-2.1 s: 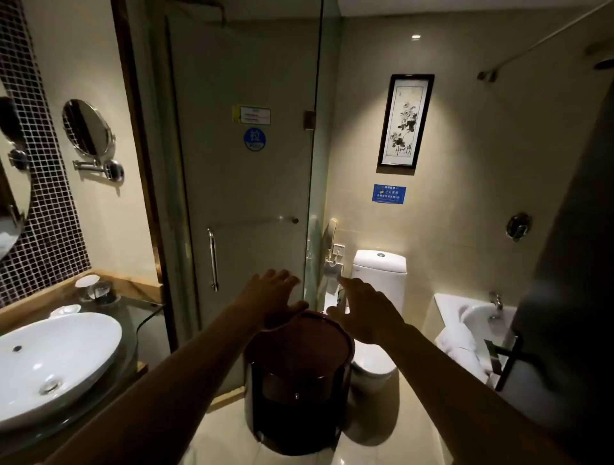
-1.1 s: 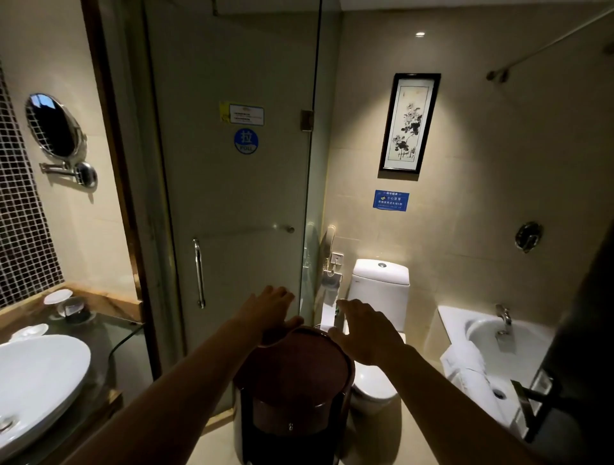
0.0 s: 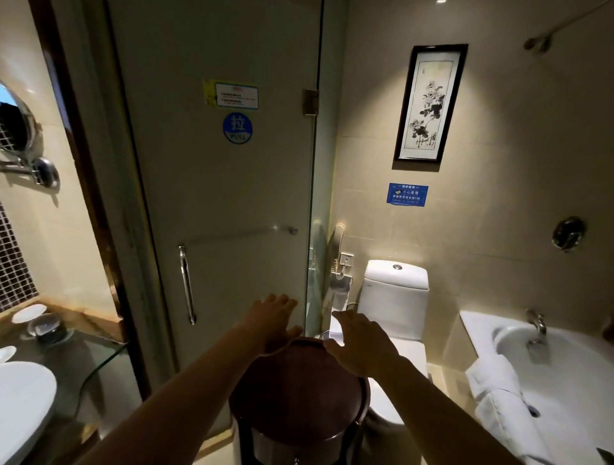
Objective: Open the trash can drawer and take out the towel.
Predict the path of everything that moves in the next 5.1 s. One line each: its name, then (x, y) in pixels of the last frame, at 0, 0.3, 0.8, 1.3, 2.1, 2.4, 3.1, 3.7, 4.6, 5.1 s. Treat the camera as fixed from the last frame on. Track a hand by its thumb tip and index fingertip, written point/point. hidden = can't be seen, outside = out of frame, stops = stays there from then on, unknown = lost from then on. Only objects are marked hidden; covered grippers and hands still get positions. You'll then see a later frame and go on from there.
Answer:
left hand: (302, 327)/(295, 298) (309, 322)/(303, 296) (307, 297)/(302, 278) (300, 278)/(296, 263) (300, 312)/(295, 304) (304, 329)/(297, 318) (302, 381)/(296, 365) (297, 429)/(295, 411) outside/(300, 457) outside/(300, 458)
right hand: (325, 336)/(332, 311) (333, 334)/(341, 314) (322, 305)/(328, 291) (317, 286)/(323, 275) (306, 318)/(311, 309) (312, 333)/(317, 322) (310, 383)/(313, 368) (299, 437)/(299, 413) (300, 452)/(299, 427) (296, 455)/(298, 426)

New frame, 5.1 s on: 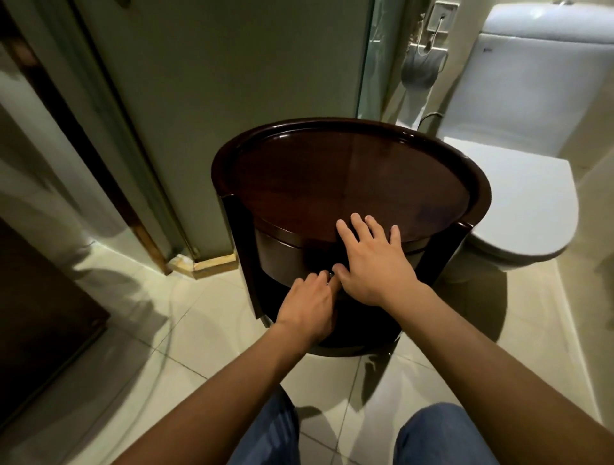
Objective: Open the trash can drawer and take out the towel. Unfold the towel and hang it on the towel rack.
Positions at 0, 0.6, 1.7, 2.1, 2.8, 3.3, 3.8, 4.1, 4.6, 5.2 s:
dark wooden drawer with ring pull: (331, 269) (332, 296) (330, 340) (328, 354) (333, 310) stops
white towel: hidden (301, 344) (301, 344) (301, 344) (314, 331) (318, 331) (340, 229) (342, 224) (340, 192) (339, 188)
left hand: (335, 303)/(338, 271) (330, 271)/(324, 272) (299, 393)/(303, 369) (295, 422)/(301, 401) (297, 361)/(321, 282) (302, 308)/(323, 279) (320, 212)/(349, 167) (329, 198)/(355, 164) (332, 168)/(350, 146) (332, 171)/(349, 140)
right hand: (333, 260)/(340, 215) (334, 260)/(340, 216) (343, 397)/(338, 379) (335, 430)/(334, 405) (327, 380)/(324, 285) (326, 319)/(327, 283) (371, 214)/(359, 162) (372, 205)/(364, 159) (369, 174)/(358, 148) (369, 171)/(359, 138)

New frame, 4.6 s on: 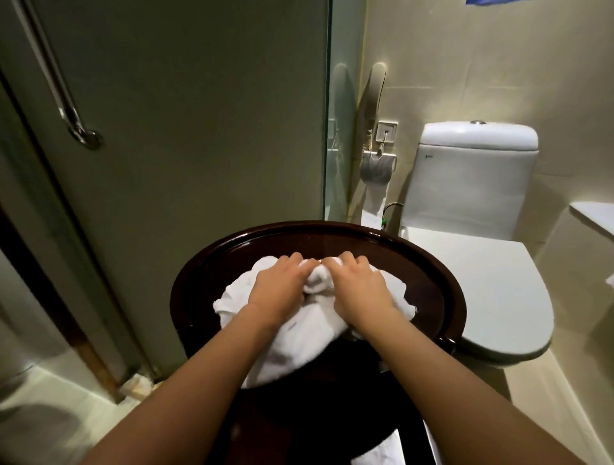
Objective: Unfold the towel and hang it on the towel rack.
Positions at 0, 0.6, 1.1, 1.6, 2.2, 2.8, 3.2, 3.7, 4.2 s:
dark wooden drawer with ring pull: (321, 427) (321, 427) (321, 427) (321, 427) outside (315, 443) (315, 435) (314, 403) (312, 406)
white towel: (312, 312) (311, 304) (314, 292) (310, 286) stops
left hand: (302, 284)/(318, 260) (302, 287)/(316, 254) (295, 343)/(310, 314) (284, 329)/(301, 308) outside outside/(321, 396) (315, 453)/(322, 358) (309, 402)/(322, 340) (313, 398)/(322, 337)
right hand: (340, 287)/(326, 262) (340, 284)/(325, 252) (337, 362)/(328, 318) (324, 351)/(319, 322) outside outside/(315, 396) (323, 455)/(329, 358) (336, 409)/(337, 361) (337, 410)/(336, 358)

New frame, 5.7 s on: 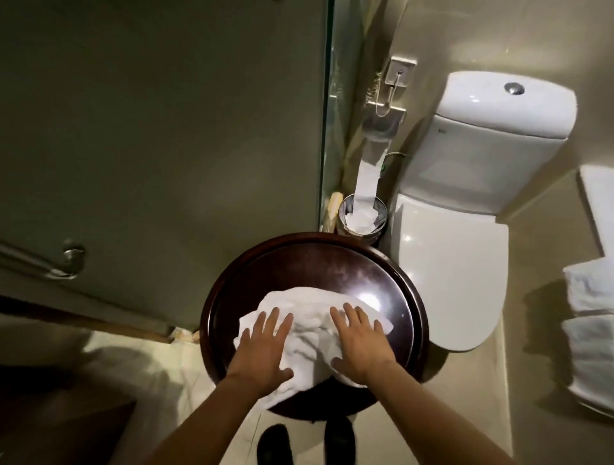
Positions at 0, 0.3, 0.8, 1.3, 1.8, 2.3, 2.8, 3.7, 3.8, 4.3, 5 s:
white towel: (309, 340) (308, 338) (307, 342) (204, 318) outside outside outside outside outside outside outside
left hand: (296, 366)/(289, 309) (302, 360)/(307, 300) (289, 333)/(307, 299) (180, 317)/(177, 267) outside outside outside outside outside outside outside
right hand: (332, 357)/(334, 306) (322, 355)/(324, 300) (334, 333)/(321, 305) (234, 315)/(201, 266) outside outside outside outside outside outside outside

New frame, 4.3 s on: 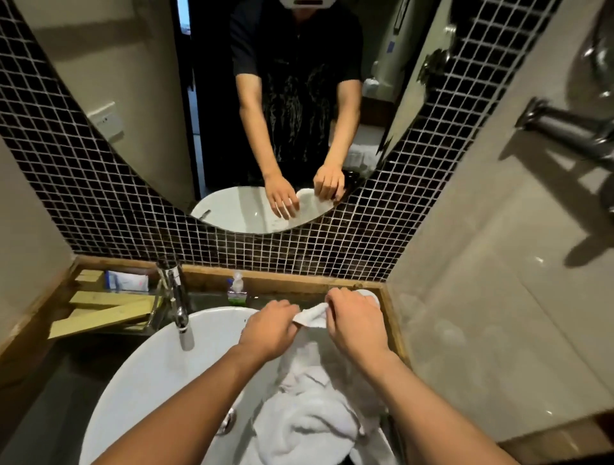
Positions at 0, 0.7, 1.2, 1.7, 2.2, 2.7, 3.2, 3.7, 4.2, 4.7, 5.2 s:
white towel: (315, 398) (329, 342) (326, 346) (325, 328) (328, 285) (288, 266) (245, 239) (234, 221) (235, 246) (236, 263) (235, 266)
left hand: (298, 319)/(298, 319) (290, 278)/(290, 279) (286, 264)/(285, 265) (296, 256)/(293, 253) (294, 259)/(291, 250) (201, 249)/(204, 254) (133, 150)/(136, 161) (83, 65)/(89, 80) (114, 150)/(113, 156) (224, 164)/(226, 167) (217, 155)/(225, 154)
right hand: (330, 308)/(331, 308) (324, 254)/(325, 253) (310, 247)/(307, 246) (322, 230)/(316, 231) (336, 181)/(323, 176) (356, 144)/(350, 154) (361, 91)/(354, 124) (368, 65)/(362, 112) (348, 114)/(346, 150) (239, 147)/(262, 177) (222, 148)/(226, 175)

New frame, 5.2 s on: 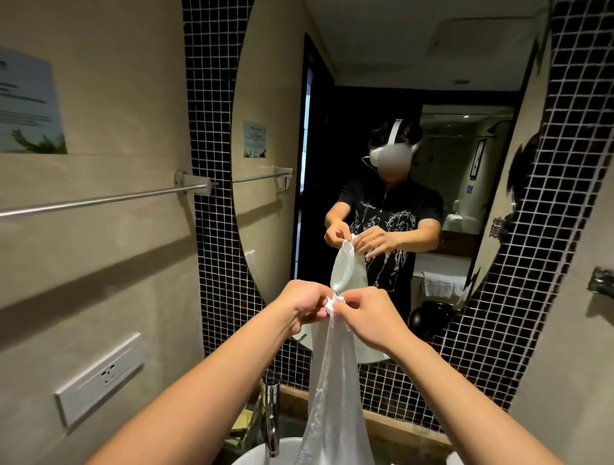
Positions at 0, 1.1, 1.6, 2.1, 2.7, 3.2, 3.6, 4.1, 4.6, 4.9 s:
white towel: (336, 388) (339, 379) (346, 387) (352, 384) (350, 378) (357, 386) (355, 393) (309, 370) (245, 360) (216, 323)
left hand: (330, 302)/(335, 302) (343, 279)/(332, 299) (347, 333)/(337, 319) (310, 338)/(306, 335) (306, 290)/(300, 296) (381, 329)/(359, 295) (354, 324)/(349, 314) (289, 253)/(278, 261) (227, 237)/(219, 240) (173, 199)/(166, 199)
right hand: (334, 299)/(335, 316) (351, 308)/(347, 308) (365, 309)/(359, 311) (378, 310)/(371, 312) (388, 295)/(383, 299) (366, 287)/(359, 294) (362, 291)/(356, 299) (344, 251)/(338, 260) (293, 237)/(292, 251) (244, 195)/(239, 202)

